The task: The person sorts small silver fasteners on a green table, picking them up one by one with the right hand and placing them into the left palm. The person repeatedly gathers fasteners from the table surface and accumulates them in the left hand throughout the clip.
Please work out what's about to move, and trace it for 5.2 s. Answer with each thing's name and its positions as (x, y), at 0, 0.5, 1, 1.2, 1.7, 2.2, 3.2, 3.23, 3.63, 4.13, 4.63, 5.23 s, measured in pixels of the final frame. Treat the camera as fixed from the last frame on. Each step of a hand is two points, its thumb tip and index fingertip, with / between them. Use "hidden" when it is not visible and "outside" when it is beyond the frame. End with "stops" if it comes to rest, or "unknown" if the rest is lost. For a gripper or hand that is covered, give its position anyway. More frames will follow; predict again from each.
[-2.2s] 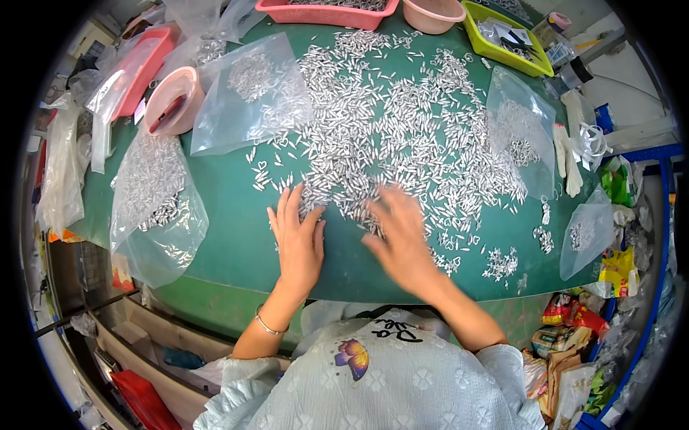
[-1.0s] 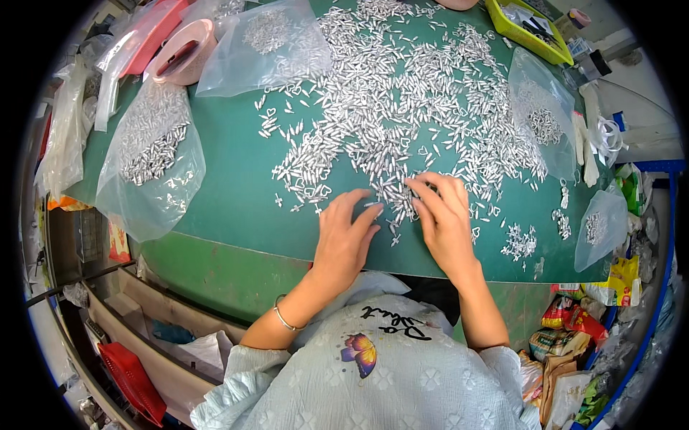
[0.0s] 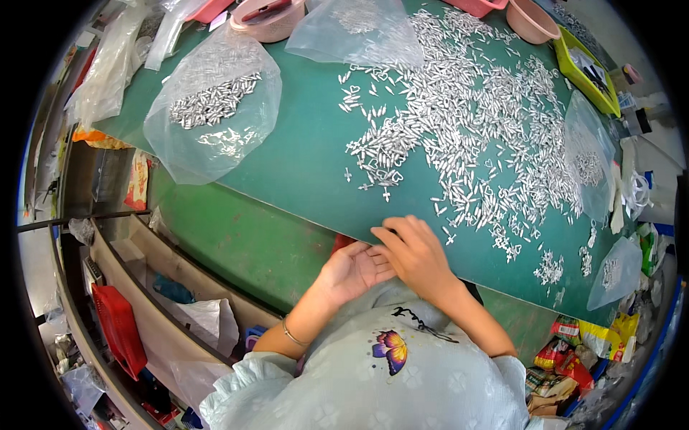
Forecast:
handful of small silver fasteners: hidden hidden (395, 271) (392, 270) (389, 277) (393, 277) (391, 278) (391, 278) (396, 277) (407, 282) (410, 281) (421, 280)
left hand: (362, 238)/(389, 241) (414, 257)/(431, 270) (407, 258)/(426, 272) (392, 253)/(419, 266) (396, 256)/(420, 266) (406, 259)/(421, 275) (408, 263)/(420, 276) (408, 263)/(419, 275) (413, 262)/(425, 275) (424, 265)/(435, 282) (426, 268)/(437, 281) (426, 249)/(455, 271)
right hand: (386, 251)/(381, 235) (440, 237)/(444, 227) (430, 221)/(436, 208) (406, 278)/(404, 261) (397, 287)/(393, 267) (491, 231)/(493, 222) (505, 227)/(513, 221) (523, 233)/(531, 228) (574, 259)/(579, 256) (464, 231)/(471, 219) (473, 232)/(479, 218) (448, 270)/(452, 257)

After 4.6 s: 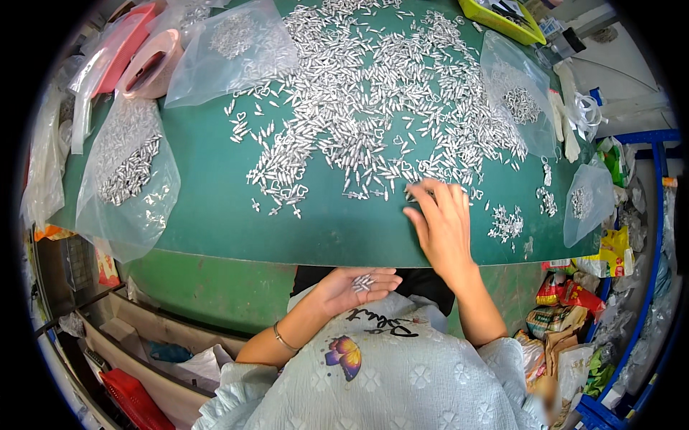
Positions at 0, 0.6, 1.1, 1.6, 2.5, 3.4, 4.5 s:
left hand: (374, 265)/(391, 273) (367, 247)/(404, 259) (364, 256)/(390, 264) (367, 259)/(394, 264) (377, 264)/(396, 268) (379, 261)/(402, 268) (366, 249)/(401, 261)
right hand: (405, 217)/(407, 201) (391, 264)/(389, 251) (386, 235)/(387, 224) (386, 268)/(382, 257) (389, 259)/(390, 250) (393, 269)/(388, 254) (400, 260)/(399, 250)

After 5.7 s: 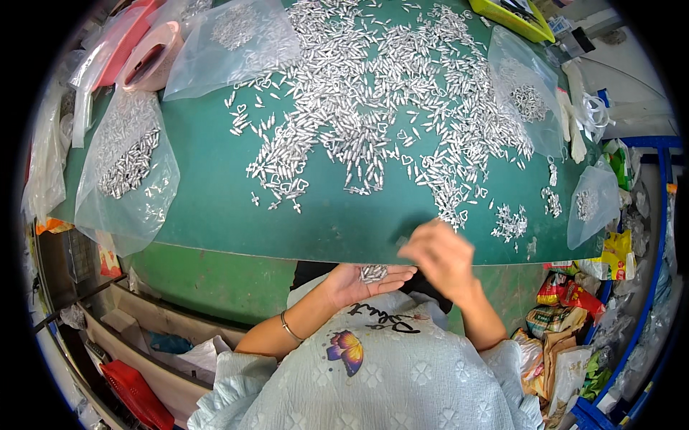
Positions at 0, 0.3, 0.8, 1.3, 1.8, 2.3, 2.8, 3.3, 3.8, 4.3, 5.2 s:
handful of small silver fasteners: (372, 273) (372, 278) (373, 275) (374, 276) (361, 271) (344, 268) (341, 269) (365, 277) stops
left hand: (371, 247)/(399, 258) (385, 261)/(400, 264) (373, 246)/(403, 262) (385, 254)/(406, 266) (352, 234)/(390, 246) (328, 230)/(367, 237) (332, 231)/(376, 245) (374, 258)/(401, 267) (374, 261)/(389, 266) (376, 259)/(396, 268) (378, 262)/(395, 270)
right hand: (410, 251)/(413, 247) (429, 188)/(436, 174) (399, 255)/(395, 242) (421, 189)/(424, 176) (383, 255)/(381, 234) (339, 251)/(329, 234) (314, 216)/(309, 203) (407, 259)/(409, 244) (387, 189)/(393, 180) (384, 263)/(389, 256) (400, 224)/(404, 212)

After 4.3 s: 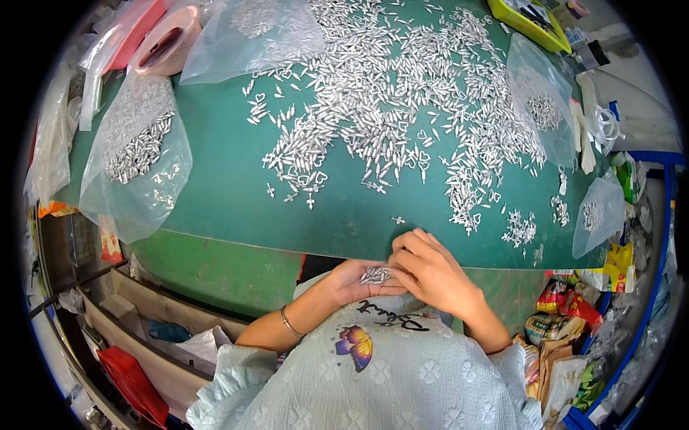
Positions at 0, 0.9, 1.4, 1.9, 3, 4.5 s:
right hand: (396, 261)/(402, 254) (415, 224)/(420, 212) (405, 191)/(413, 186) (397, 254)/(395, 239) (413, 223)/(409, 209) (392, 256)/(392, 247)

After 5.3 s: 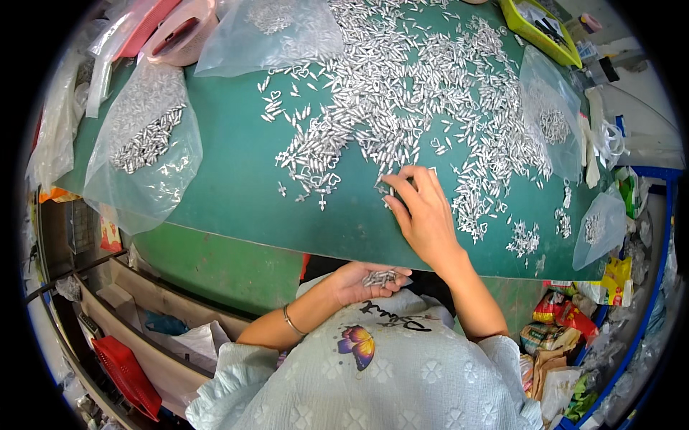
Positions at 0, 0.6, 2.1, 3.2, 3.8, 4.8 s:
handful of small silver fasteners: (380, 278) (379, 278) (378, 278) (374, 282) (355, 287) hidden
left hand: (393, 263)/(409, 274) (389, 263)/(405, 273) (390, 264)/(403, 274) (395, 268)/(403, 275) (369, 265)/(373, 284) (364, 235)/(376, 223)
right hand: (393, 201)/(394, 183) (407, 196)/(408, 187) (407, 200)/(400, 187) (392, 205)/(401, 151) (437, 210)/(437, 192) (437, 213)/(441, 198)

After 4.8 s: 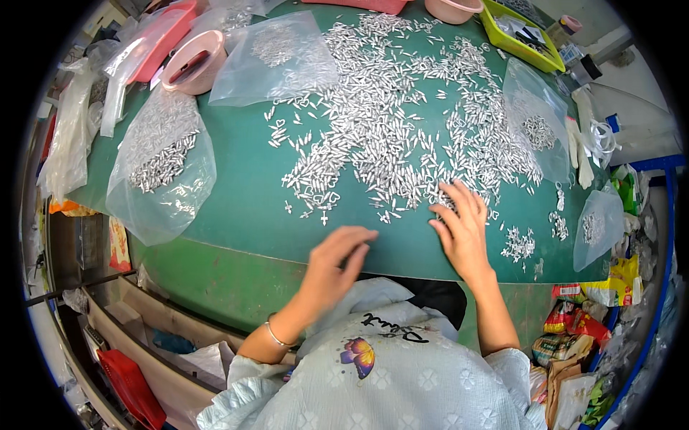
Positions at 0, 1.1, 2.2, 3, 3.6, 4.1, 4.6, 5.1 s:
left hand: (362, 246)/(373, 234) (395, 278)/(413, 285) (402, 278)/(417, 285) (392, 274)/(409, 283) (387, 255)/(421, 276) (381, 251)/(414, 264) (399, 261)/(428, 278) (411, 272)/(431, 285)
right hand: (432, 225)/(434, 211) (428, 237)/(428, 226) (434, 209)/(441, 199) (417, 232)/(419, 215) (415, 247)/(416, 229) (399, 289)/(398, 278) (416, 283)/(413, 274) (435, 246)/(432, 236)

